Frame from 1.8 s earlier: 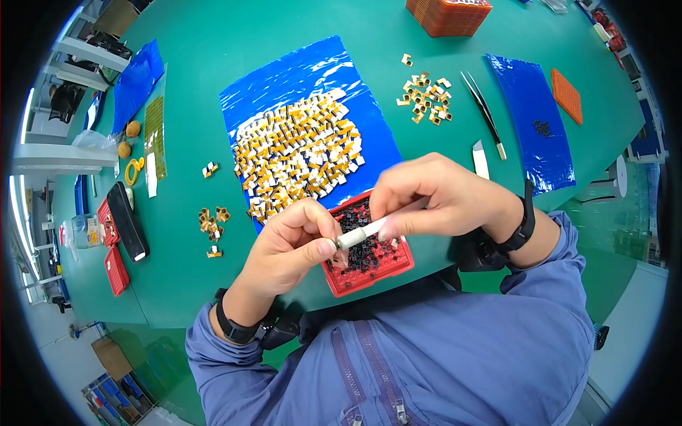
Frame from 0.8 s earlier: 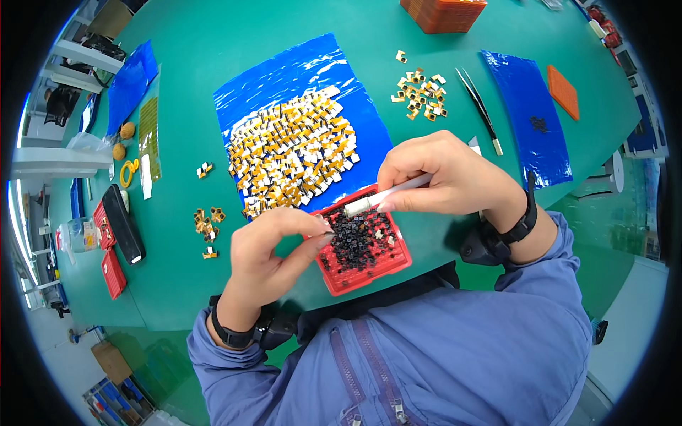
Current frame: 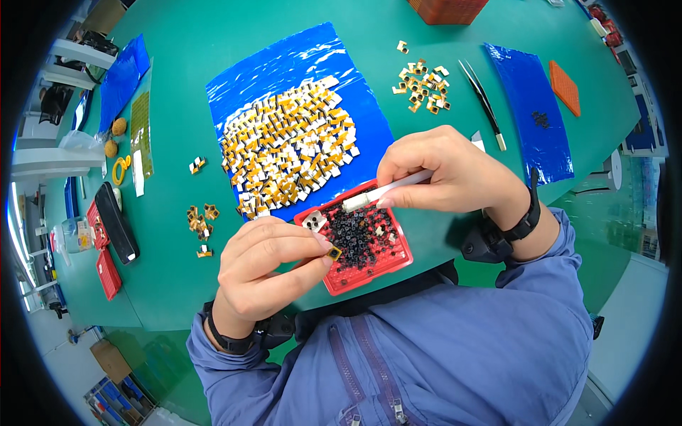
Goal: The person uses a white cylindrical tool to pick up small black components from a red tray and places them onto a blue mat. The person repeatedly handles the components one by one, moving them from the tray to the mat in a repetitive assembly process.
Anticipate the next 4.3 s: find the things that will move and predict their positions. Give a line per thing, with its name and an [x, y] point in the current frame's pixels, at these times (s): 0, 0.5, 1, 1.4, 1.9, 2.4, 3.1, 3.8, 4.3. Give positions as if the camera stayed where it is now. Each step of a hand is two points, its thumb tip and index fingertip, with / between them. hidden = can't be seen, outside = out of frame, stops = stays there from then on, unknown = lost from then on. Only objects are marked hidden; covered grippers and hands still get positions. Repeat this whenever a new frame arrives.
white cylindrical pen tool: [388, 190] [389, 189] [391, 188] [390, 200] [390, 202] [389, 208] [384, 208] [377, 220] [380, 221]
small gold and white flex module: [335, 252] [255, 193] hidden hidden hidden hidden hidden hidden hidden
small gold and white flex module: hidden hidden hidden hidden [195, 207] [187, 181] [291, 229] [331, 246] [332, 248]
left hand: [319, 272]/[324, 260] [247, 198]/[242, 196] [267, 213]/[262, 206] [206, 196]/[197, 187] [188, 203]/[184, 203] [178, 184]/[179, 176] [280, 222]/[278, 219] [322, 248]/[314, 237] [324, 248]/[317, 240]
right hand: [385, 205]/[392, 187] [388, 204]/[392, 189] [387, 204]/[394, 186] [393, 214]/[379, 188] [393, 216]/[372, 187] [392, 222]/[373, 192] [385, 226]/[371, 199] [379, 229]/[372, 222] [381, 238]/[382, 227]

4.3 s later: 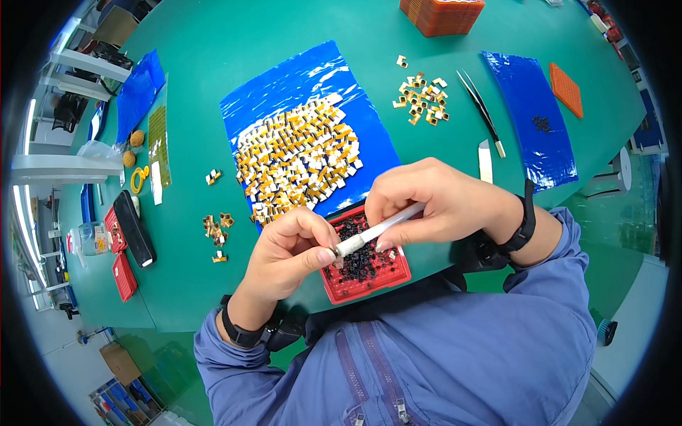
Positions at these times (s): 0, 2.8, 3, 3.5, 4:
white cylindrical pen tool: [380, 228] hidden [442, 323] [379, 280] [451, 102]
small gold and white flex module: [336, 252] [342, 271] [346, 281] [349, 258] hidden
left hand: [329, 252]/[322, 245] [328, 276]/[331, 280] [334, 279]/[332, 278] [335, 258]/[338, 248] [213, 195]/[202, 188]

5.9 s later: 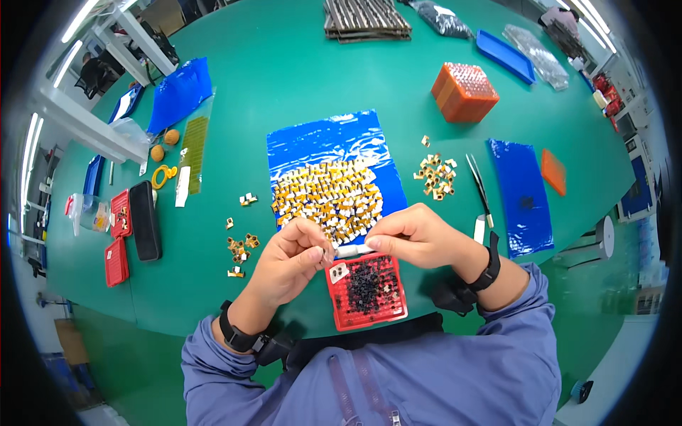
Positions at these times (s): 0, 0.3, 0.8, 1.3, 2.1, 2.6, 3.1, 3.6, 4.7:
white cylindrical pen tool: [365, 248] [365, 259] [367, 264] [366, 266] [366, 276] [388, 221] [385, 213] stops
small gold and white flex module: [325, 255] [331, 267] [333, 273] [332, 276] [338, 286] [352, 302] [352, 308] [352, 310] [312, 247]
left hand: [318, 248]/[324, 243] [327, 268]/[321, 260] [329, 276]/[322, 266] [329, 278]/[321, 269] [335, 291]/[329, 281] [344, 303]/[343, 303] [345, 306]/[343, 305] [342, 309]/[342, 308] [303, 249]/[301, 242]
right hand: [371, 241]/[372, 246] [370, 263]/[369, 259] [372, 265]/[372, 263] [372, 267]/[369, 261] [375, 280]/[375, 273] [388, 233]/[388, 224] [384, 222]/[387, 217] stops

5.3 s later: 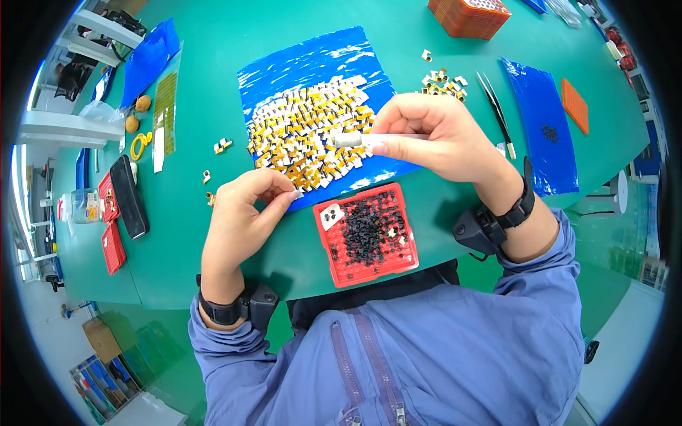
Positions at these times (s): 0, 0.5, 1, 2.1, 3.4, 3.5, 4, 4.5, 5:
white cylindrical pen tool: [376, 140] [379, 139] [377, 140] [352, 200] [361, 210] [361, 211] [368, 211] [376, 167] [371, 154]
small gold and white flex module: hidden hidden [213, 194] [304, 202] [316, 226] [317, 232] [323, 238] [341, 243] [334, 241]
left hand: [291, 194]/[288, 189] [272, 181]/[266, 177] [208, 193]/[204, 195] [289, 197]/[306, 194] [310, 226]/[306, 220] [311, 228]/[307, 222] [317, 236]/[311, 228] [332, 243]/[327, 235] [327, 238]/[325, 239]
right hand: [374, 148]/[378, 146] [376, 146]/[382, 147] [378, 146]/[381, 146] [359, 195]/[357, 202] [365, 205]/[364, 207] [366, 205]/[364, 207] [367, 217]/[367, 215] [373, 182]/[378, 171] [371, 165]/[371, 155]

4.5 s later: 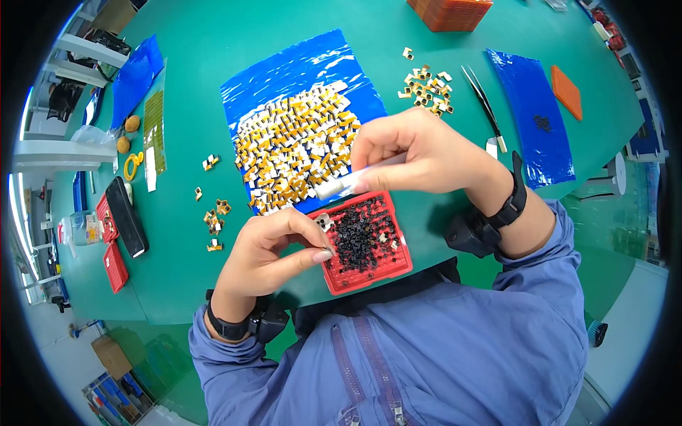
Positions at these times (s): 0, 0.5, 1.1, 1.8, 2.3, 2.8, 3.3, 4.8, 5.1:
white cylindrical pen tool: [360, 175] [355, 162] [365, 192] [392, 115] [429, 80] [350, 188] [342, 214] [356, 219] [352, 222]
small gold and white flex module: [198, 194] [198, 194] [198, 194] [198, 194] [197, 180] [278, 225] [299, 231] [311, 240] [311, 240]
left hand: [323, 254]/[317, 246] [318, 249]/[315, 250] [320, 248]/[318, 245] [193, 184]/[189, 178] [189, 173]/[192, 177] [267, 215]/[261, 211] [284, 230]/[290, 219] [301, 241]/[295, 233] [302, 241]/[297, 231]
right hand: [358, 190]/[363, 179] [355, 173]/[355, 162] [366, 227]/[357, 199] [401, 123]/[401, 118] [436, 85]/[441, 84] [354, 198]/[360, 188] [349, 212]/[353, 215] [359, 231]/[352, 223] [361, 231]/[358, 224]

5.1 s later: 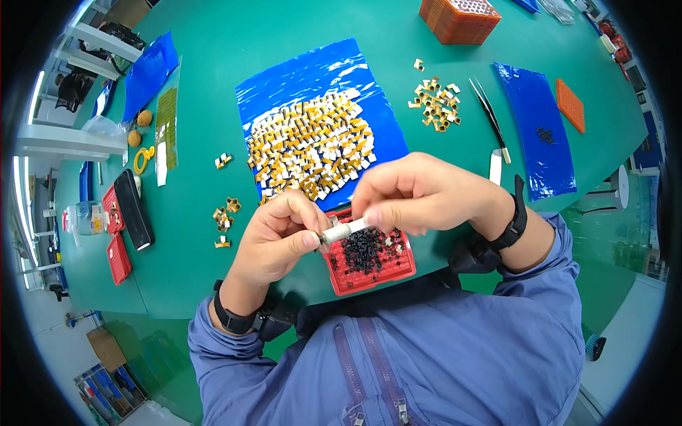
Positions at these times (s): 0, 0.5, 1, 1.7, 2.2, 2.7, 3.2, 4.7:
white cylindrical pen tool: [361, 224] [364, 225] [377, 192] [373, 186] [374, 185] [373, 181] [375, 180] [359, 199]
small gold and white flex module: [322, 239] [326, 243] [338, 256] [345, 266] [340, 256] [309, 202] hidden hidden
left hand: [313, 239]/[308, 230] [319, 242]/[313, 234] [333, 259]/[325, 254] [338, 264]/[334, 264] [326, 249]/[326, 249] [300, 205]/[296, 199] [284, 197]/[280, 186] [301, 213]/[312, 203]
right hand: [369, 233]/[366, 226] [368, 229]/[371, 225] [376, 208]/[380, 197] [371, 198]/[379, 192] [370, 197]/[379, 192] [371, 192]/[380, 185] [373, 190]/[380, 184] [360, 203]/[362, 204]

